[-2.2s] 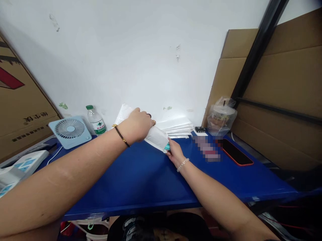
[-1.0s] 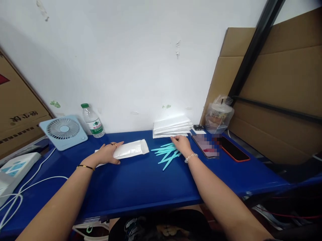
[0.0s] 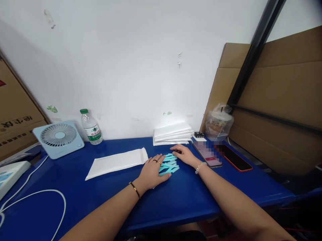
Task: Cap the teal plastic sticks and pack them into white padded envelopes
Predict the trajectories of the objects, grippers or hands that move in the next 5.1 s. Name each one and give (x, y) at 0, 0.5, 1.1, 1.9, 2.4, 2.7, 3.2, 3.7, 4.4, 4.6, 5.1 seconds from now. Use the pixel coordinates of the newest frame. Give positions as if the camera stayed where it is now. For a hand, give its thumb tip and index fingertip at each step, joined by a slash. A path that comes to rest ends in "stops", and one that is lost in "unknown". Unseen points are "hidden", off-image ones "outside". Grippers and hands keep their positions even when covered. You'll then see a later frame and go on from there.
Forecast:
left hand: (170, 174)/(166, 156) (171, 176)/(171, 158) (168, 172)/(174, 159) (159, 153)/(159, 152) (164, 158)/(163, 159) (159, 155)/(158, 158) (164, 158)/(163, 158) (158, 157)/(158, 156) (159, 158)/(157, 158) (159, 159)/(159, 155) (165, 164)/(162, 164)
right hand: (173, 151)/(170, 148) (173, 152)/(171, 152) (172, 154)/(171, 154) (177, 151)/(177, 151) (174, 156)/(175, 156) (175, 154)/(177, 154) (176, 159)/(178, 160) (178, 157)/(179, 156) (179, 154)/(180, 154) (177, 161)/(179, 161) (173, 163)/(176, 163)

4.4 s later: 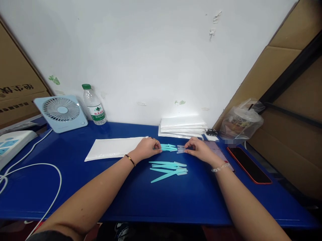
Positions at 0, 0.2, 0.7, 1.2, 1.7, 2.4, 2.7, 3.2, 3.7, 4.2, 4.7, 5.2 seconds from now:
left hand: (162, 151)/(159, 150) (162, 152)/(162, 147) (167, 158)/(164, 158) (167, 157)/(164, 153) (160, 151)/(160, 151) (164, 155)/(162, 155) (165, 155)/(164, 153) (164, 157)/(162, 159) (163, 154)/(161, 153) (166, 161)/(164, 162) (162, 144)/(160, 151) (163, 146)/(160, 153)
right hand: (185, 150)/(186, 150) (182, 158)/(183, 158) (177, 159)/(180, 160) (180, 163)/(183, 161) (182, 155)/(184, 153) (181, 155)/(184, 155) (180, 166)/(182, 164) (181, 156)/(183, 159) (183, 152)/(183, 153) (180, 161)/(182, 163) (188, 142)/(186, 142) (186, 142)/(185, 144)

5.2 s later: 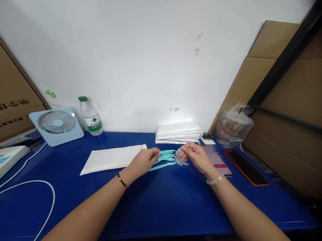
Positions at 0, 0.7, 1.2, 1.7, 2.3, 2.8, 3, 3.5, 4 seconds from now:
left hand: (161, 154)/(158, 161) (162, 155)/(159, 163) (167, 175)/(166, 172) (160, 167)/(158, 168) (163, 169)/(160, 171) (157, 164)/(155, 164) (157, 164)/(155, 165) (157, 164)/(154, 166) (160, 166)/(157, 168)
right hand: (183, 148)/(182, 150) (179, 153)/(178, 151) (179, 161)/(180, 162) (181, 164)/(181, 166) (177, 167)/(178, 171) (188, 164)/(186, 163) (184, 163)/(184, 166) (182, 166)/(181, 166) (174, 166)/(177, 169)

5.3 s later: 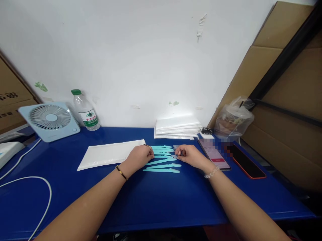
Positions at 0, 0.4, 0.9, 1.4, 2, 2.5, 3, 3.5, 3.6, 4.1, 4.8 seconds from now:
left hand: (153, 156)/(151, 159) (156, 159)/(155, 163) (154, 155)/(154, 154) (156, 157)/(153, 159) (159, 159)/(157, 157) (156, 155)/(154, 156) (156, 155)/(154, 156) (157, 155)/(155, 156) (158, 156)/(156, 158) (154, 151)/(154, 151) (153, 152)/(152, 156)
right hand: (178, 157)/(176, 156) (174, 160)/(173, 160) (184, 153)/(182, 153) (176, 160)/(177, 159) (177, 156)/(176, 156) (179, 154)/(178, 155) (179, 155)/(178, 155) (173, 156)/(172, 157) (172, 158)/(172, 158) (180, 150)/(178, 149) (181, 149)/(178, 150)

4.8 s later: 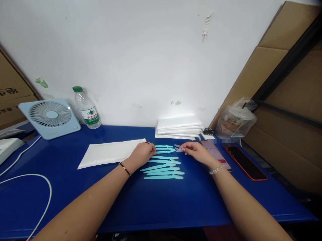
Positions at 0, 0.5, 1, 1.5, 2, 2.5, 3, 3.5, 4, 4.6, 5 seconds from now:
bunch of teal plastic sticks: (164, 168) (164, 168) (164, 168) (164, 168) (164, 168) (164, 168) (164, 168) (167, 165) (171, 171) (181, 215) (205, 233)
left hand: (154, 152)/(153, 156) (155, 151)/(153, 155) (156, 151)/(154, 154) (158, 155)/(156, 157) (154, 149)/(154, 150) (157, 152)/(156, 153) (165, 159)/(163, 146) (168, 162)/(166, 149) (169, 187)/(167, 153) (164, 184)/(165, 180) (176, 178)/(173, 174)
right hand: (182, 149)/(180, 150) (181, 149)/(178, 150) (183, 148)/(180, 147) (180, 152)/(179, 151) (180, 149)/(178, 150) (176, 151)/(173, 152) (180, 147)/(176, 147) (177, 148)/(174, 149) (171, 173)/(169, 148) (177, 190)/(173, 185) (190, 187)/(182, 172)

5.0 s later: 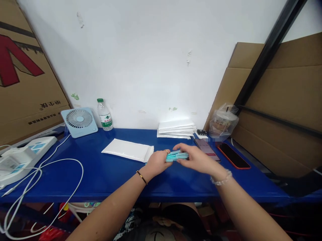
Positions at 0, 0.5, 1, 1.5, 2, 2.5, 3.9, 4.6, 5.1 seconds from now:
white padded envelope: (128, 150) (128, 150) (128, 150) (153, 138) (151, 139) (143, 157) (141, 140) (140, 140) (138, 137)
bunch of teal plastic sticks: (175, 156) (168, 155) (183, 146) (180, 113) (165, 99) (181, 121) (127, 105) (128, 104) hidden
left hand: (172, 161)/(171, 159) (180, 170)/(180, 159) (137, 168)/(147, 141) (154, 144)/(159, 132) (154, 139)/(158, 128) (149, 171)/(163, 145) (141, 135)/(145, 118) (140, 135)/(144, 115) (140, 134)/(142, 114)
right hand: (180, 161)/(174, 152) (161, 158)/(161, 157) (179, 142)/(181, 144) (180, 107)/(179, 112) (168, 101)/(168, 106) (186, 114)/(185, 119) (136, 108)/(135, 116) (139, 105)/(134, 112) (141, 120)/(143, 113)

